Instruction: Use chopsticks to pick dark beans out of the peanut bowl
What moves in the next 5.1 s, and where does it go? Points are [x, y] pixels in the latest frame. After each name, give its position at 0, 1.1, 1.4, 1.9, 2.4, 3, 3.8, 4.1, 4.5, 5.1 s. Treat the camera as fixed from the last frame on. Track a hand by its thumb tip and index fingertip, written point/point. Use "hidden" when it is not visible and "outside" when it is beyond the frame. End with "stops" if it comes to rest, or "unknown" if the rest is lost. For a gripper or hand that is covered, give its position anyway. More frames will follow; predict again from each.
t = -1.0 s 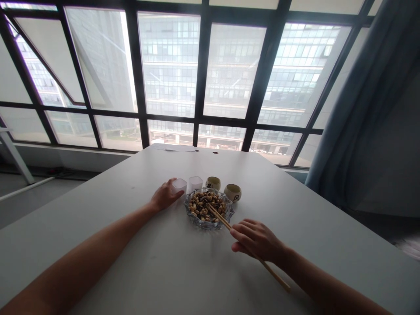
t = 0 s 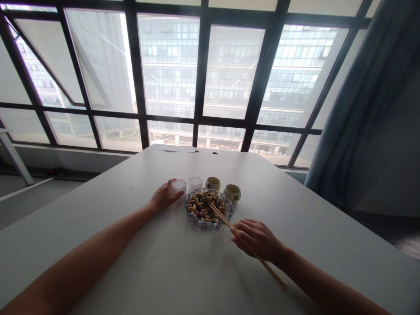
pair of wooden chopsticks: [244, 242] [256, 215] [255, 212] [256, 212] [254, 212] [255, 211] [248, 194] [246, 187] [243, 191] [237, 196]
left hand: [182, 192]/[177, 180] [183, 192]/[177, 180] [182, 193]/[178, 179] [179, 190]/[176, 177] [187, 185]/[183, 170] [198, 185]/[198, 169] [201, 188]/[202, 172] [201, 185]/[196, 174] [187, 178]/[186, 174] [180, 189]/[175, 178]
right hand: [232, 238]/[230, 237] [250, 203]/[244, 211] [252, 201]/[245, 210] stops

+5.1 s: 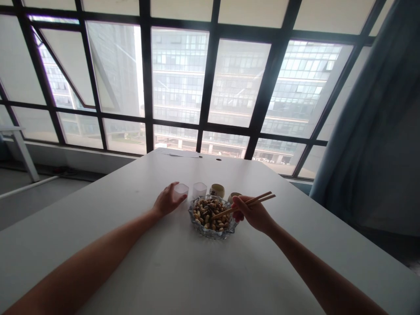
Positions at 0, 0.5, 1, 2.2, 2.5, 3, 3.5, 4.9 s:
pair of wooden chopsticks: [244, 206] [245, 210] [245, 212] [251, 210] [253, 205] [251, 208] [258, 203] [269, 221]
right hand: [234, 197]/[233, 210] [235, 197]/[236, 213] [229, 205]/[238, 220] [236, 200]/[241, 217] [238, 196]/[242, 213] [235, 201]/[241, 215] [243, 193]/[244, 207] [265, 205]/[257, 215]

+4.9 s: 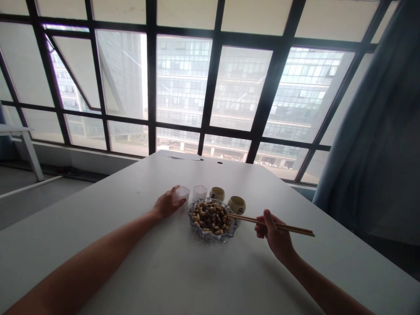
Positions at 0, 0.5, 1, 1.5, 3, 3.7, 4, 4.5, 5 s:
pair of wooden chopsticks: [268, 225] [260, 226] [260, 202] [236, 194] [256, 230] [262, 232] [256, 232] [262, 228] [262, 227]
right hand: [264, 208]/[256, 218] [259, 213]/[254, 226] [253, 190]/[251, 204] [228, 186]/[234, 198] [250, 218]/[246, 229] [255, 217]/[249, 230] [246, 219]/[244, 231] [258, 213]/[251, 224] [263, 211]/[255, 223]

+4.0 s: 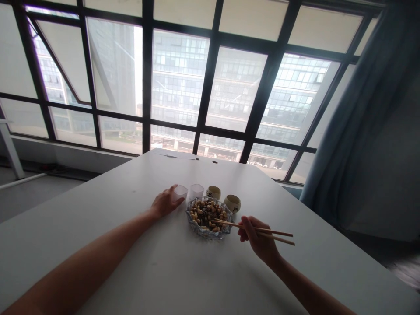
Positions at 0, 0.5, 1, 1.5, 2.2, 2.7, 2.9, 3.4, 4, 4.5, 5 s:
pair of wooden chopsticks: [251, 229] [257, 226] stops
left hand: [182, 198]/[178, 185] [182, 198]/[178, 185] [182, 198]/[177, 185] [182, 198]/[177, 185] [182, 198]/[177, 185] [181, 198]/[179, 182] [179, 198]/[182, 184] [183, 199]/[177, 184] [183, 200]/[179, 186] [181, 199]/[177, 185] [195, 194]/[191, 179]
right hand: [243, 217]/[240, 229] [254, 211]/[247, 222] [258, 209]/[250, 221] stops

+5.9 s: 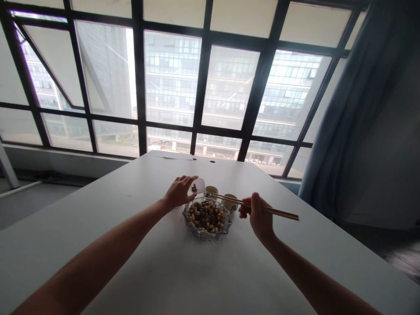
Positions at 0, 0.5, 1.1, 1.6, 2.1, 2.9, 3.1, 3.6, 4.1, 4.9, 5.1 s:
pair of wooden chopsticks: [253, 206] [239, 193] [241, 200] [237, 203] [235, 209] [241, 200] [240, 200] [237, 208] [239, 202] [231, 204] [230, 207]
left hand: [194, 193]/[198, 178] [196, 193]/[195, 179] [183, 189]/[180, 185] [180, 197]/[174, 188] stops
right hand: [253, 192]/[243, 202] [234, 181]/[229, 195] [231, 190]/[231, 203] [226, 196]/[227, 207] [226, 198]/[229, 213] [230, 192]/[232, 203] [230, 192]/[231, 203] [224, 200]/[228, 214] [230, 192]/[231, 206] [234, 191]/[230, 210] [232, 193]/[232, 214]

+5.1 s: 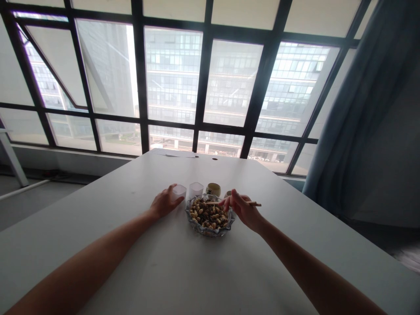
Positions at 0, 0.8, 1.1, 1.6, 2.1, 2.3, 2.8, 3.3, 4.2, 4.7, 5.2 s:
pair of wooden chopsticks: [233, 203] [243, 203] [246, 202] [244, 201] [241, 199] [240, 198] [233, 206] [233, 206] [265, 218] stops
right hand: [235, 190]/[235, 210] [239, 181]/[245, 203] [240, 181]/[243, 198] [234, 185]/[232, 202] unknown

